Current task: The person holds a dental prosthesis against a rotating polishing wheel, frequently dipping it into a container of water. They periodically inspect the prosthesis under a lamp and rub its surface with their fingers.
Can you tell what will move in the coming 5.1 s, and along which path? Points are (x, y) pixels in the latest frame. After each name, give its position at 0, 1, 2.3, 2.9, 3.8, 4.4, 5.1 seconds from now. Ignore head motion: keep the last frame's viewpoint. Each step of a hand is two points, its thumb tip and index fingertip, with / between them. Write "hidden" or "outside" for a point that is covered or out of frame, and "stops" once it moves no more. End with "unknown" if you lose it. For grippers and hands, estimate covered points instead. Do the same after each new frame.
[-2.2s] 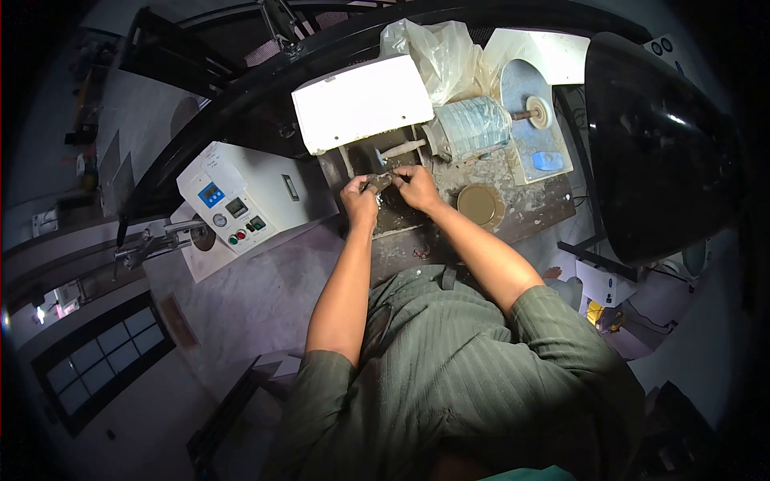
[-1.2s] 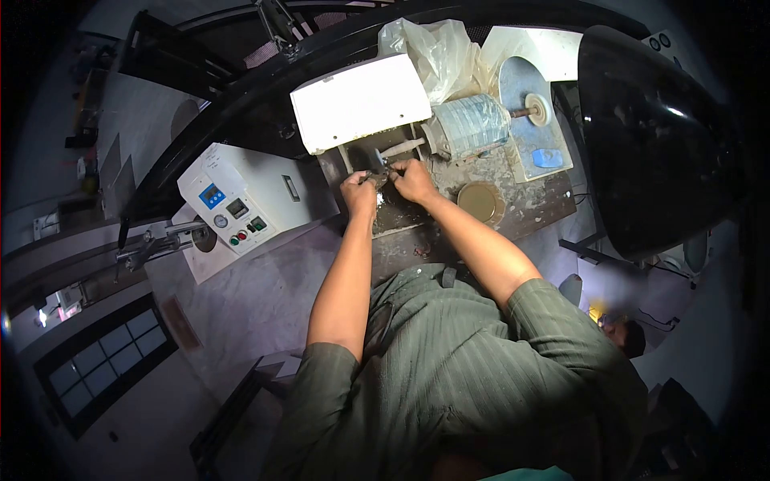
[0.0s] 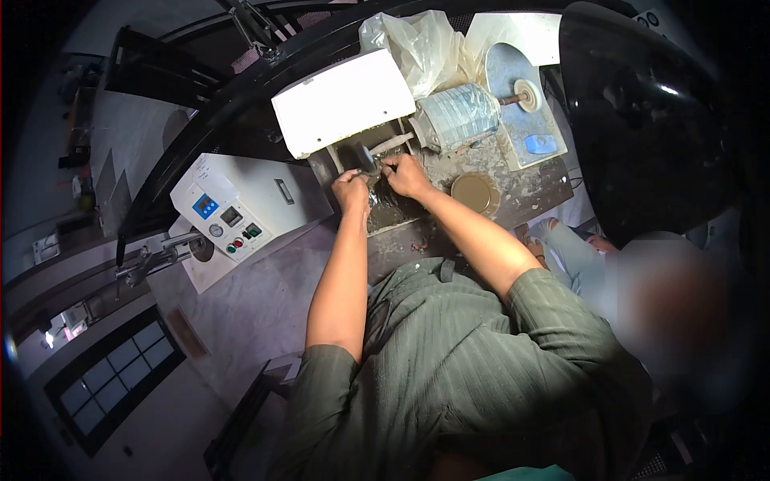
small dental prosthesis: (371, 173) (360, 180) (366, 176) (372, 177) (359, 187) (369, 177) (367, 175)
right hand: (385, 168)/(382, 162) (383, 217)/(374, 196) (385, 171)/(384, 163) (386, 169)/(384, 162) (395, 205)/(406, 207) (387, 168)/(383, 162) (384, 169)/(381, 162)

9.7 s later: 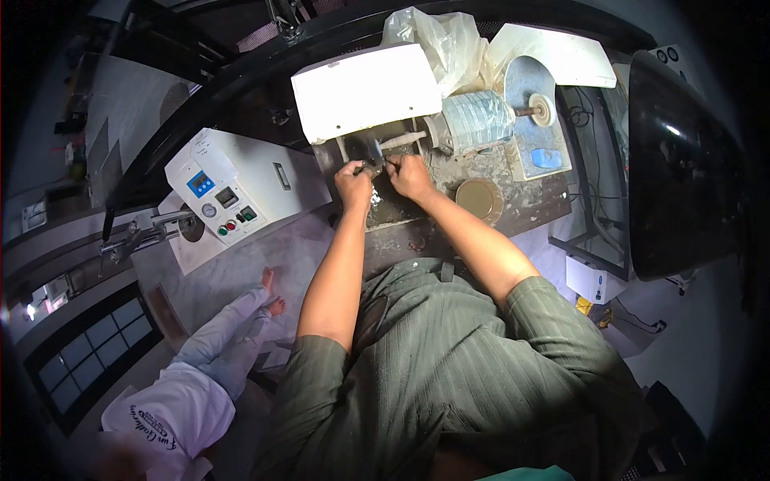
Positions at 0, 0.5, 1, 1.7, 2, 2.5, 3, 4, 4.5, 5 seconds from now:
small dental prosthesis: (372, 168) (374, 175) (373, 174) (361, 183) (368, 183) (375, 171) (376, 172) (378, 184) (374, 182) (371, 170)
left hand: (369, 172)/(367, 167) (370, 178)/(368, 171) (369, 175)/(369, 169) (361, 181)/(359, 176) (365, 183)/(364, 177) (372, 169)/(369, 162) (371, 173)/(369, 164) (375, 191)/(376, 178) (369, 183)/(370, 174) (363, 172)/(365, 163)
right hand: (390, 164)/(388, 161) (394, 170)/(391, 167) (391, 169)/(390, 165) (387, 221)/(390, 208) (400, 189)/(394, 182) (392, 163)/(389, 157) (394, 165)/(392, 163) (402, 186)/(395, 173) (395, 175)/(391, 165) (384, 165)/(381, 166)

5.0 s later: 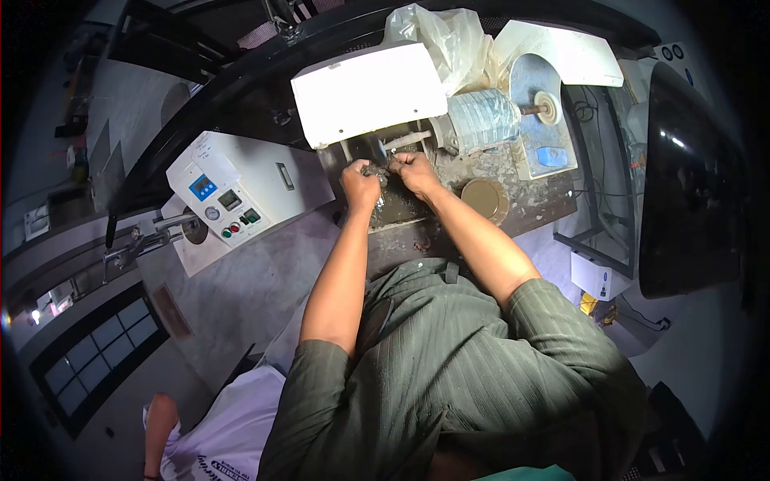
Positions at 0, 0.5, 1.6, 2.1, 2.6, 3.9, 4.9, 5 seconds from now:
small dental prosthesis: (375, 171) (380, 174) (379, 176) (377, 177) (373, 198) (378, 206) (373, 207) (372, 208)
small muddy rag: hidden hidden hidden hidden (412, 218) (430, 228) (362, 273) (361, 274)
left hand: (367, 173)/(368, 163) (371, 177)/(373, 167) (368, 179)/(371, 170) (369, 179)/(372, 169) (371, 200)/(372, 190) (375, 209)/(373, 200) (378, 217)/(374, 206) (376, 219)/(372, 208)
right hand: (388, 165)/(385, 166) (389, 165)/(388, 167) (388, 168)/(387, 170) (391, 173)/(391, 172) (411, 237)/(411, 213) (427, 238)/(420, 225) (366, 284)/(353, 274) (365, 284)/(352, 275)

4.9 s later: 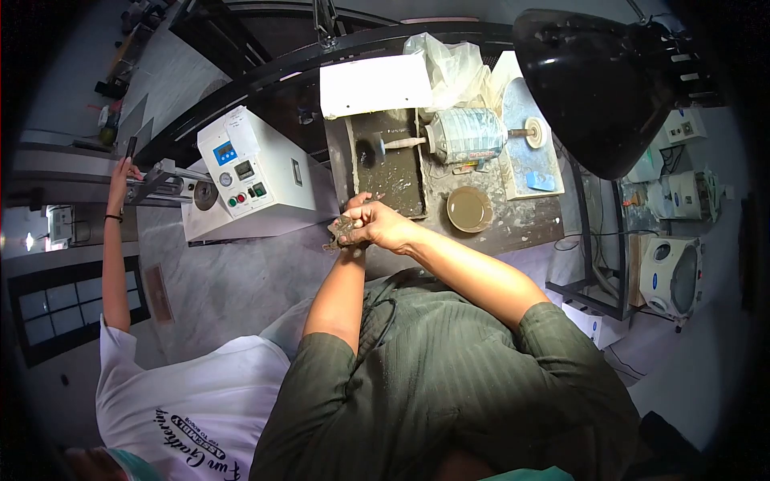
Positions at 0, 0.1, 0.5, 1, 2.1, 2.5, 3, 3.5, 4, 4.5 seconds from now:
small dental prosthesis: (367, 201) (366, 201) hidden hidden hidden hidden (369, 202) (370, 203) (365, 199) (376, 177)
small muddy rag: (343, 231) (342, 231) (344, 228) (350, 221) (357, 211) (359, 210) (405, 220) (397, 212) (395, 191) (392, 171)
left hand: (370, 210)/(369, 201) (368, 211)/(367, 203) (367, 210)/(366, 199) (369, 210)/(366, 194) (360, 201)/(367, 206) (380, 204)/(375, 208) (370, 203)/(369, 195) (370, 204)/(368, 196) (365, 201)/(365, 191) (370, 175)/(372, 167)
right hand: (344, 241)/(334, 231) (344, 241)/(334, 231) (346, 238)/(335, 228) (352, 233)/(343, 222) (359, 217)/(351, 209) (361, 216)/(354, 207) (403, 232)/(401, 223) (403, 220)/(403, 207) (404, 202)/(402, 198) (391, 174)/(394, 168)

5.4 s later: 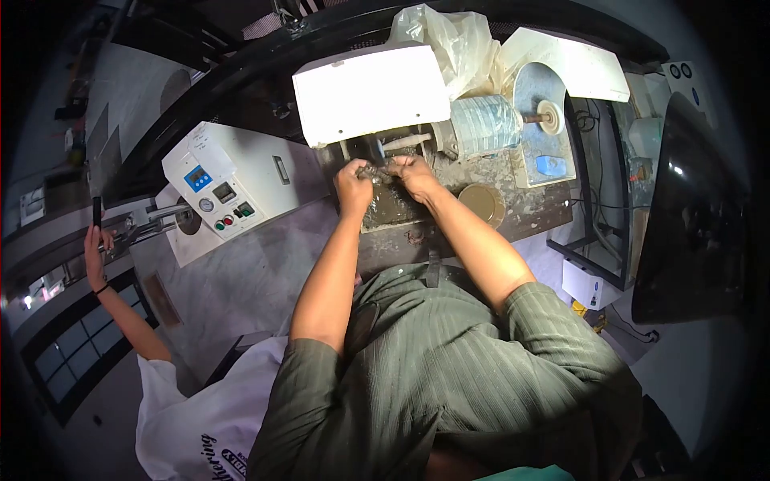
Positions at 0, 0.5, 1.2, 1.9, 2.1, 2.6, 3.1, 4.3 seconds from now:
right hand: (384, 168)/(382, 166) (397, 213)/(391, 199) (388, 166)/(385, 165) (384, 172)/(382, 173) stops

